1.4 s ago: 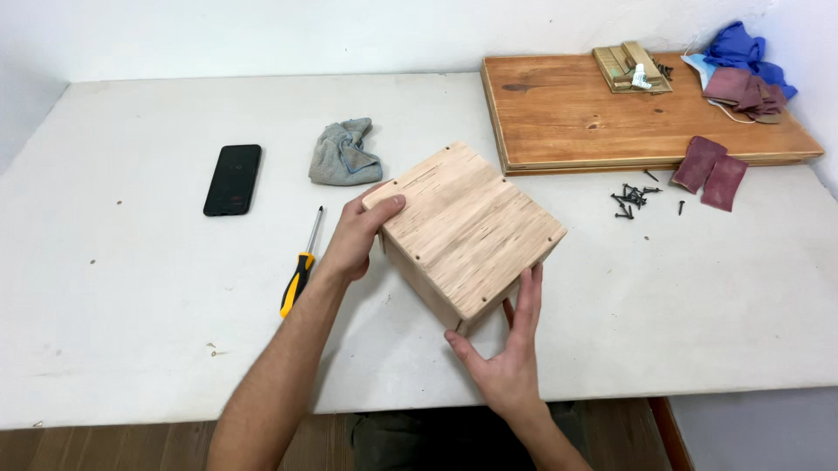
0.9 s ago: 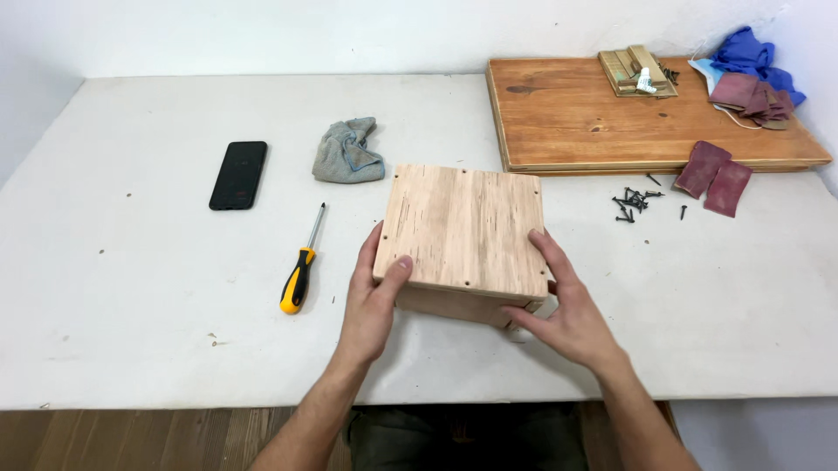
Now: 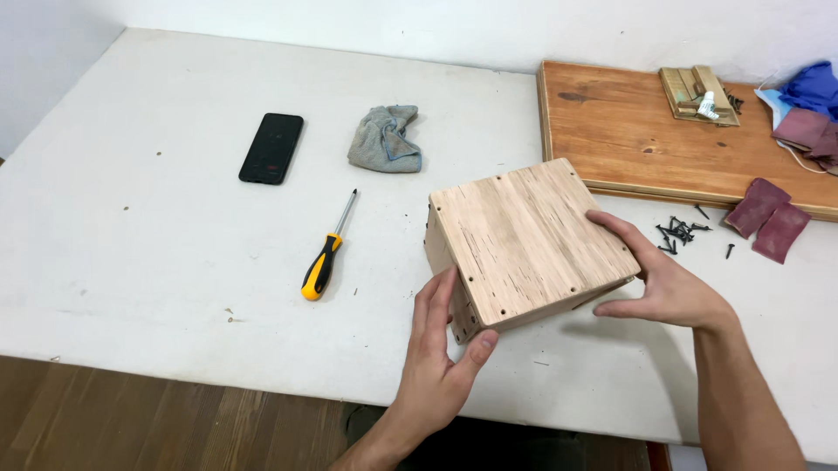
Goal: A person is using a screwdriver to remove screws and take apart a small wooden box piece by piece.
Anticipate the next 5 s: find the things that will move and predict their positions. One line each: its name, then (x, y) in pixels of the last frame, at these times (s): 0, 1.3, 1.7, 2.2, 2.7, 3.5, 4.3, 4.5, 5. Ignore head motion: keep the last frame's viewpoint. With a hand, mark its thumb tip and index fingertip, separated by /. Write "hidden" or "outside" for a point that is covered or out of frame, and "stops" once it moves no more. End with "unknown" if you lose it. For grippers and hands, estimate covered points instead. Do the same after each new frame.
small wooden box: (526, 249) (502, 248) stops
yellow and black screwdriver: (329, 251) (372, 369) (373, 366) (372, 354) (369, 354) (369, 361) (371, 361) (369, 347) (370, 366)
left hand: (489, 333)/(455, 268) (359, 399)/(362, 370) (358, 395)/(361, 369) (353, 380)/(367, 352) (358, 385)/(355, 350) (335, 361)/(345, 357) (354, 388)/(348, 359) (352, 363)/(353, 355) (351, 370)/(360, 360)
right hand: (596, 313)/(589, 213) (507, 209)/(553, 173) (512, 207)/(557, 171) (513, 211)/(558, 175) stops

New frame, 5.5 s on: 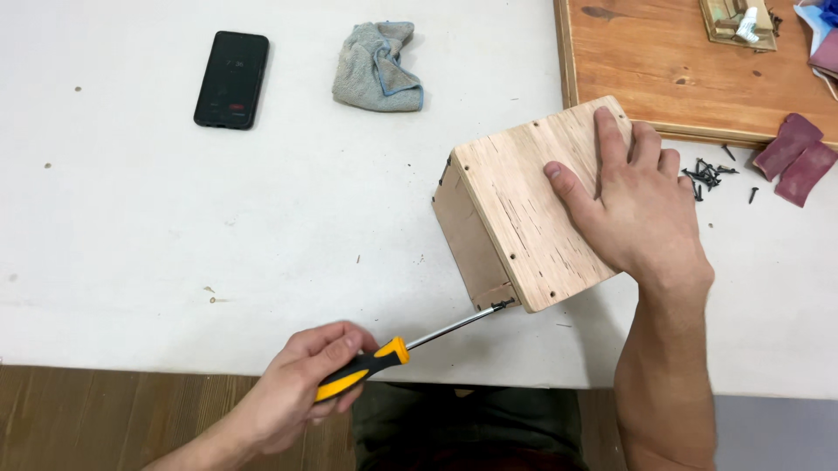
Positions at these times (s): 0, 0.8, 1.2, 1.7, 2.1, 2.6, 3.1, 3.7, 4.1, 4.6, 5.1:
small wooden box: (537, 208) (536, 213) (534, 212) (534, 214) (535, 226) (530, 224) stops
yellow and black screwdriver: (389, 355) (395, 376) (384, 355) (335, 255) (345, 257) (348, 256) (347, 255) (346, 255) (342, 243) (354, 234) (339, 237)
left hand: (364, 355)/(372, 370) (370, 375)/(381, 353) (373, 366)/(379, 352) (324, 272)/(323, 254) (335, 276)/(332, 261) (338, 274)/(335, 257) (338, 274)/(336, 255) (316, 267)/(336, 254) (330, 262)/(327, 245) (335, 242)/(339, 235) (318, 248)/(323, 232)
right hand: (556, 166)/(606, 115) (557, 168)/(605, 118) (556, 168)/(603, 117) (552, 168)/(593, 114) stops

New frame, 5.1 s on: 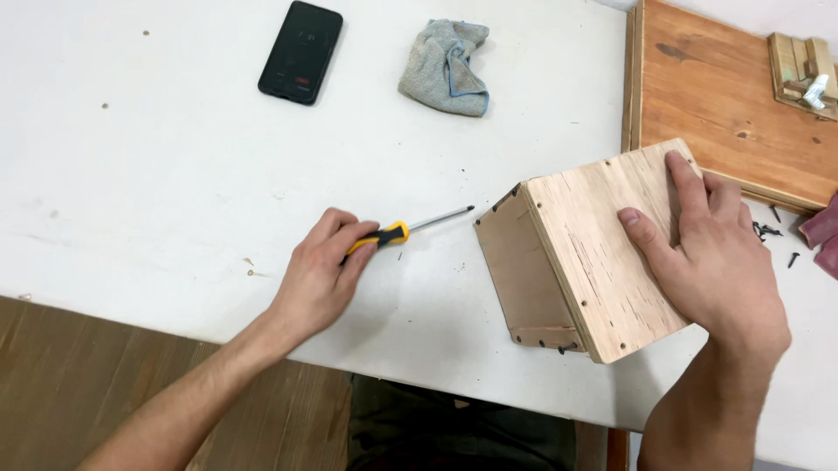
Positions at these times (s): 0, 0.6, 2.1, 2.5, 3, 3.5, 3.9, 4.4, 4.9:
yellow and black screwdriver: (393, 234) (395, 250) (395, 243) (395, 238) (393, 236) (393, 236) (401, 236) (401, 234) (405, 250)
left hand: (371, 242)/(376, 226) (369, 259)/(379, 243) (381, 237)/(377, 239) (371, 234)/(375, 222) (374, 259)/(367, 233) (354, 237)/(366, 243) (366, 235)/(377, 241) (367, 237)/(376, 242) (380, 249)/(384, 269)

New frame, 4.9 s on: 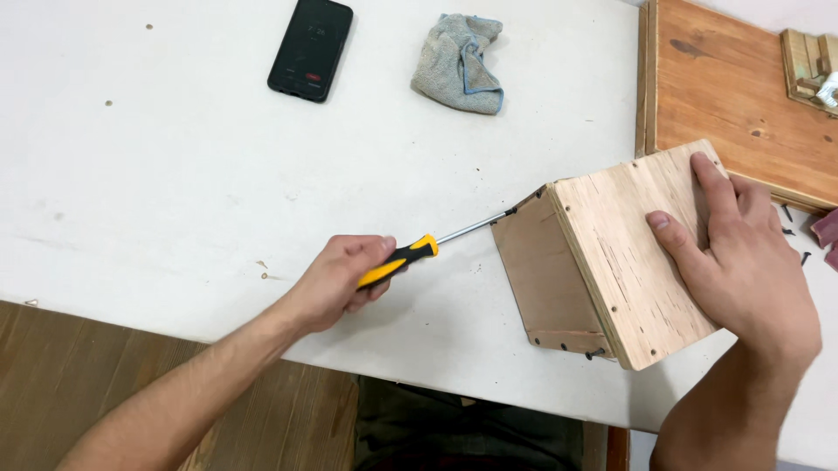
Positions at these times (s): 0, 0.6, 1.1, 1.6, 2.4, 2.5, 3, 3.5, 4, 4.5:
yellow and black screwdriver: (422, 249) (424, 243) (415, 238) (411, 228) (410, 227) (411, 218) (411, 242) (408, 248) (408, 252) (405, 244)
left hand: (397, 248)/(400, 268) (412, 262)/(394, 240) (405, 264)/(395, 238) (393, 235)/(399, 229) (390, 240)/(398, 227) (387, 218)/(400, 210) (399, 247)/(401, 241) (398, 240)/(398, 252) (398, 279)/(393, 251) (392, 255)/(390, 251)

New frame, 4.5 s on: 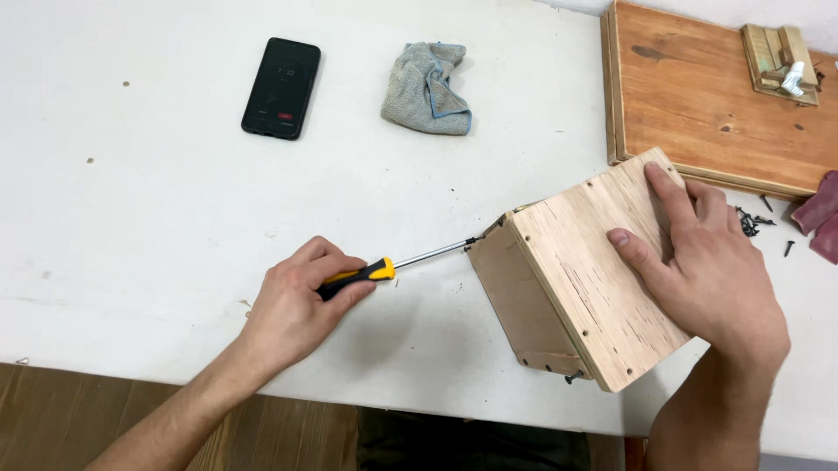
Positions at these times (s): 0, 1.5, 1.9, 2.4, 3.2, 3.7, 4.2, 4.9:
yellow and black screwdriver: (380, 271) (376, 282) (393, 272) (402, 274) (393, 265) (395, 275) (400, 288) (447, 415)
left hand: (367, 283)/(366, 279) (370, 301)/(372, 273) (389, 289)/(390, 262) (389, 272)/(392, 277) (373, 284)/(369, 251) (357, 276)/(374, 273) (392, 332)/(388, 290) (439, 430)/(440, 410)

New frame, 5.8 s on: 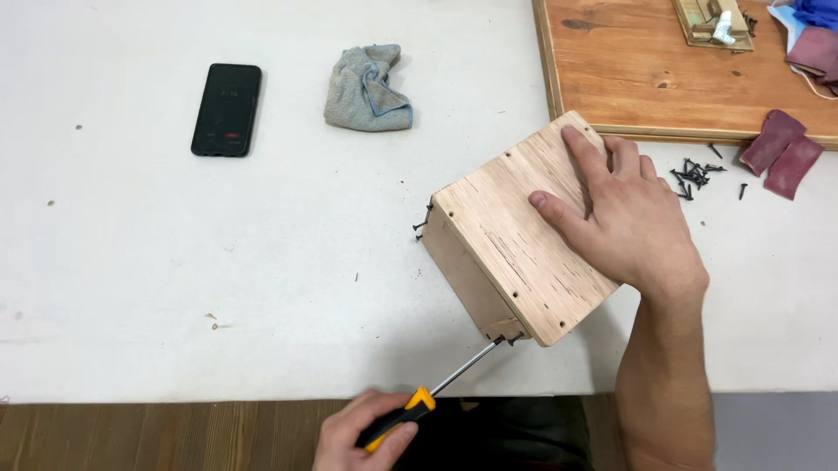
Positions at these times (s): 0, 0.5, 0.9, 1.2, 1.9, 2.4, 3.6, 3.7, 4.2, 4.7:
yellow and black screwdriver: (416, 407) (401, 380) (413, 411) (416, 410) (414, 410) (415, 413) (415, 414) (413, 413) (416, 410) (450, 411)
left hand: (410, 417)/(410, 398) (398, 418)/(385, 396) (401, 443)/(396, 412) (407, 443)/(400, 410) (401, 433)/(394, 412) (403, 419)/(411, 419) (405, 415)/(413, 411) (411, 436)/(404, 409) (413, 429)/(409, 407) (445, 420)/(455, 411)

